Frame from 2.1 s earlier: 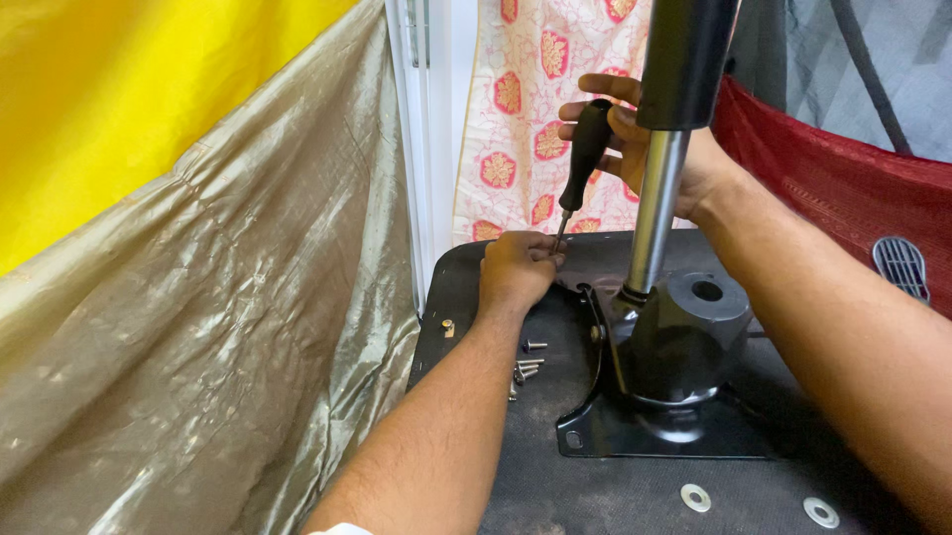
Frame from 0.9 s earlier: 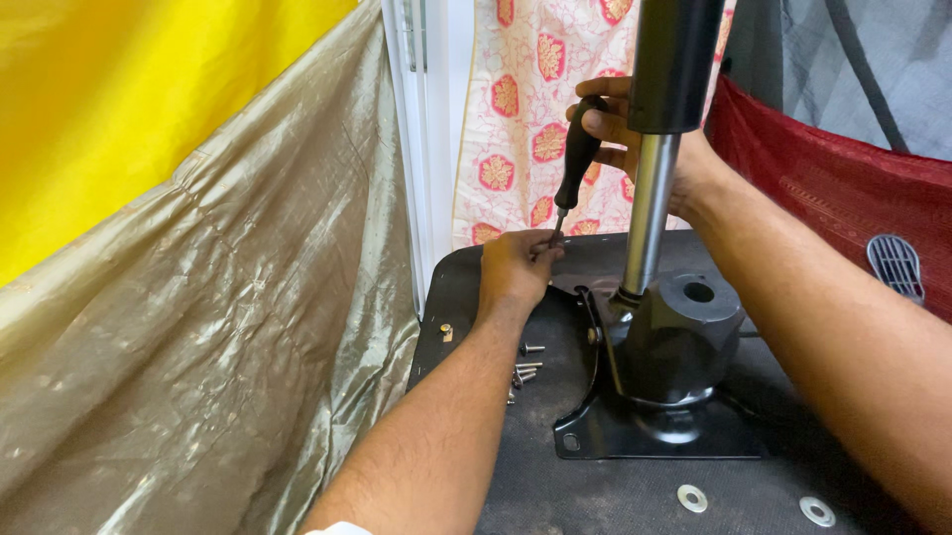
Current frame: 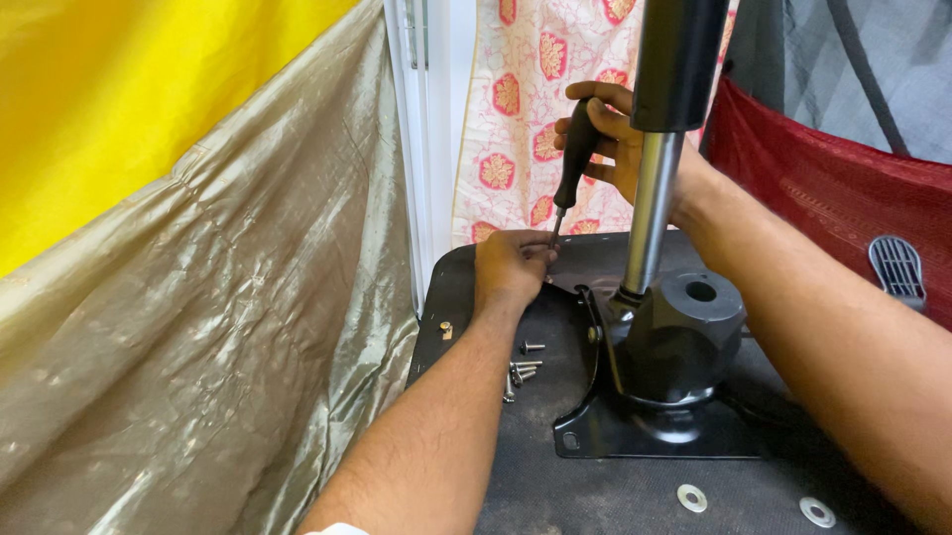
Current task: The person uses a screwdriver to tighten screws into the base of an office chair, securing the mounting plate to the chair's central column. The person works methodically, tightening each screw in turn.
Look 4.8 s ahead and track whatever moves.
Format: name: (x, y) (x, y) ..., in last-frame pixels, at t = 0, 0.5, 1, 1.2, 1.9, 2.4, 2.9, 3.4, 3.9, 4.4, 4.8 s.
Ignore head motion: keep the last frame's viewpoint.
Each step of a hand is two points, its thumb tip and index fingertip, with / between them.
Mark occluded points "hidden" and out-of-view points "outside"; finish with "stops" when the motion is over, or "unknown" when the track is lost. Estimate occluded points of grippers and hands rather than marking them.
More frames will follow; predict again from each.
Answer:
right hand: (591, 106)/(571, 96) (589, 117)/(584, 82) (599, 111)/(575, 98) (594, 120)/(572, 103) (611, 106)/(586, 103) (591, 129)/(583, 88) (595, 126)/(574, 96) (588, 132)/(578, 91) (585, 134)/(575, 95) (592, 124)/(573, 97) (584, 125)/(575, 94)

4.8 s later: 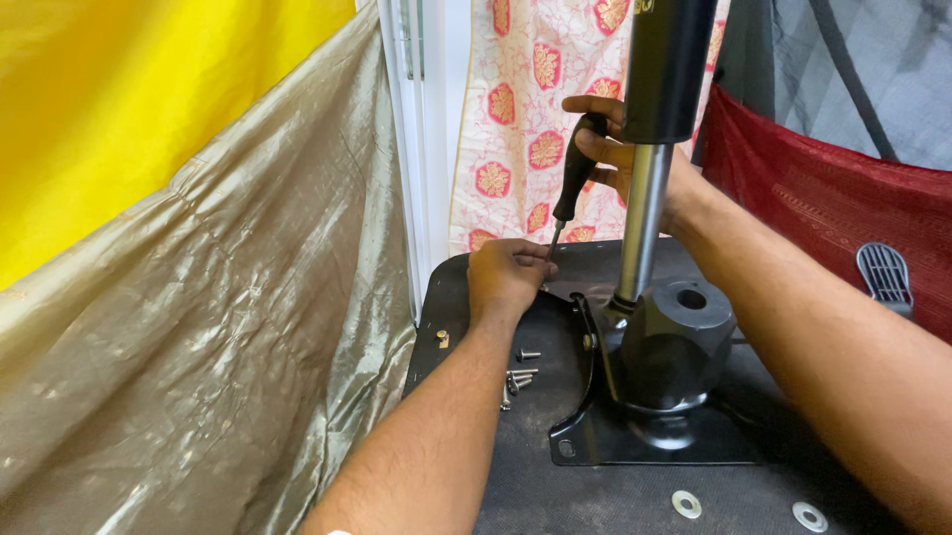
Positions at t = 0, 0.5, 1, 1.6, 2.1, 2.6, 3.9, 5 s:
right hand: (574, 136)/(566, 105) (580, 136)/(564, 107) (576, 140)/(561, 107) (571, 148)/(565, 115) (580, 135)/(562, 108) (575, 142)/(559, 117) (597, 138)/(570, 117) (570, 156)/(567, 122)

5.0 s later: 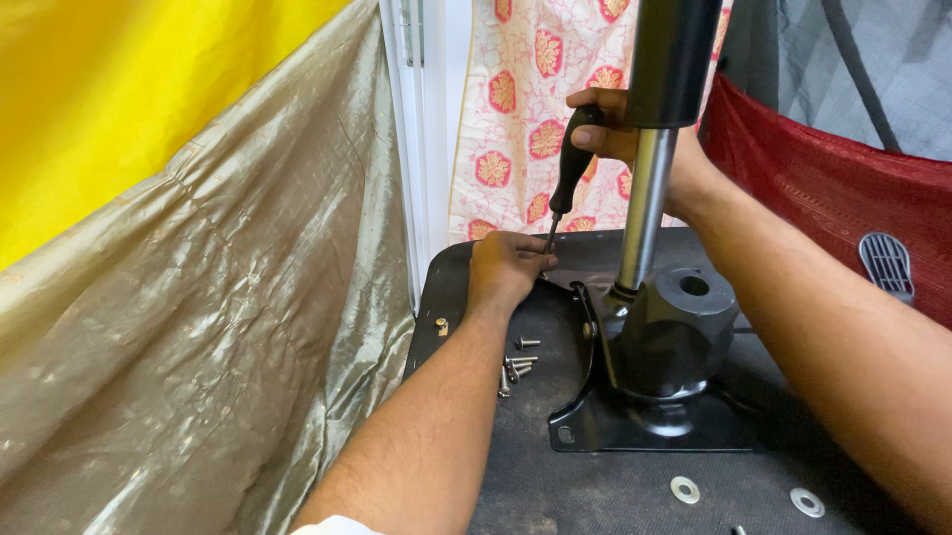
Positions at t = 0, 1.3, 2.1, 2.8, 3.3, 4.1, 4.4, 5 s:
left hand: (552, 262)/(547, 249) (553, 266)/(548, 249) (548, 255)/(543, 240) (545, 246)/(542, 238) (555, 250)/(558, 230) (555, 258)/(550, 243) (550, 256)/(559, 237) (556, 242)/(562, 221)
right hand: (575, 141)/(572, 105) (583, 123)/(577, 94) (579, 126)/(573, 93) (577, 122)/(569, 89) (589, 108)/(571, 96) (590, 106)/(575, 82) (596, 101)/(570, 93) (584, 126)/(580, 87)

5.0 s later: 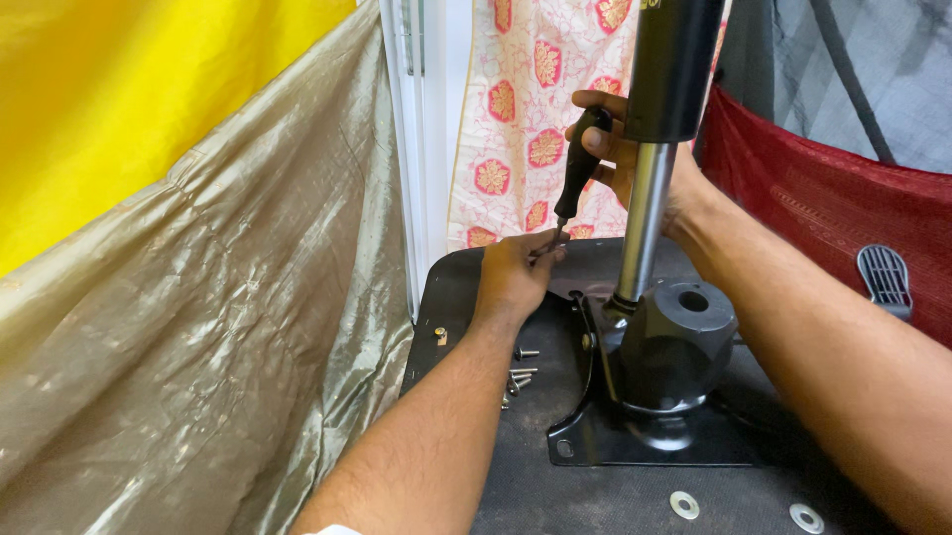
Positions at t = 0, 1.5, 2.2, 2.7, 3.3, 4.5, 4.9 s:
left hand: (555, 254)/(561, 233) (548, 261)/(563, 240) (550, 264)/(558, 247) (556, 266)/(548, 254) (544, 269)/(551, 251) (536, 272)/(542, 251) (536, 273)/(542, 256)
right hand: (583, 140)/(579, 102) (559, 164)/(579, 110) (576, 149)/(564, 115) (561, 164)/(570, 111) (583, 148)/(575, 105) (574, 125)/(569, 105) (567, 136)/(567, 108)

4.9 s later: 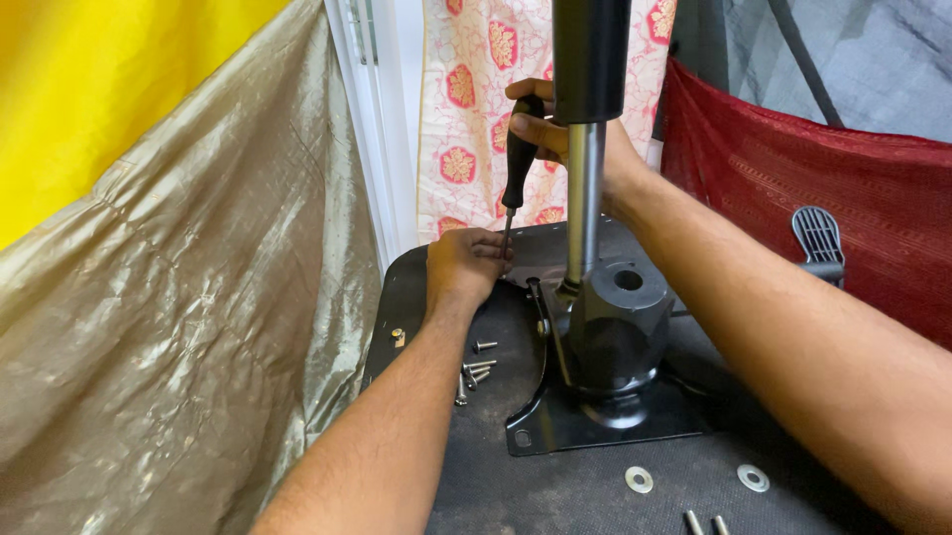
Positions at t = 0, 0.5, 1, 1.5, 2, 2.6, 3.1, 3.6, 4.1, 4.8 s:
right hand: (511, 125)/(512, 97) (516, 123)/(504, 84) (522, 125)/(502, 90) (520, 135)/(513, 92) (521, 125)/(506, 93) (515, 141)/(508, 93) (516, 130)/(500, 91) (517, 120)/(503, 87) (522, 105)/(505, 89) (513, 129)/(506, 88)

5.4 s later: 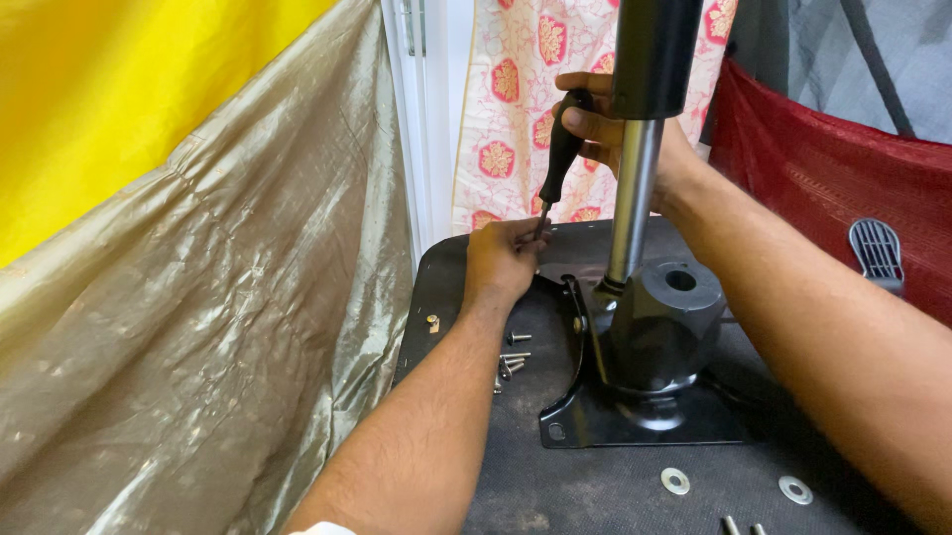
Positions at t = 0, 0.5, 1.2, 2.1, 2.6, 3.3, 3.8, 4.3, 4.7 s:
black-handled screwdriver: (558, 169) (558, 169) (565, 169) (556, 166) (552, 168) (553, 170) (542, 166) stops
right hand: (564, 120)/(561, 84) (561, 119)/(557, 84) (584, 103)/(563, 78) (565, 119)/(561, 77) (571, 119)/(559, 79) (561, 125)/(555, 79) (539, 136)/(537, 78) (548, 118)/(538, 70) (552, 119)/(530, 75)

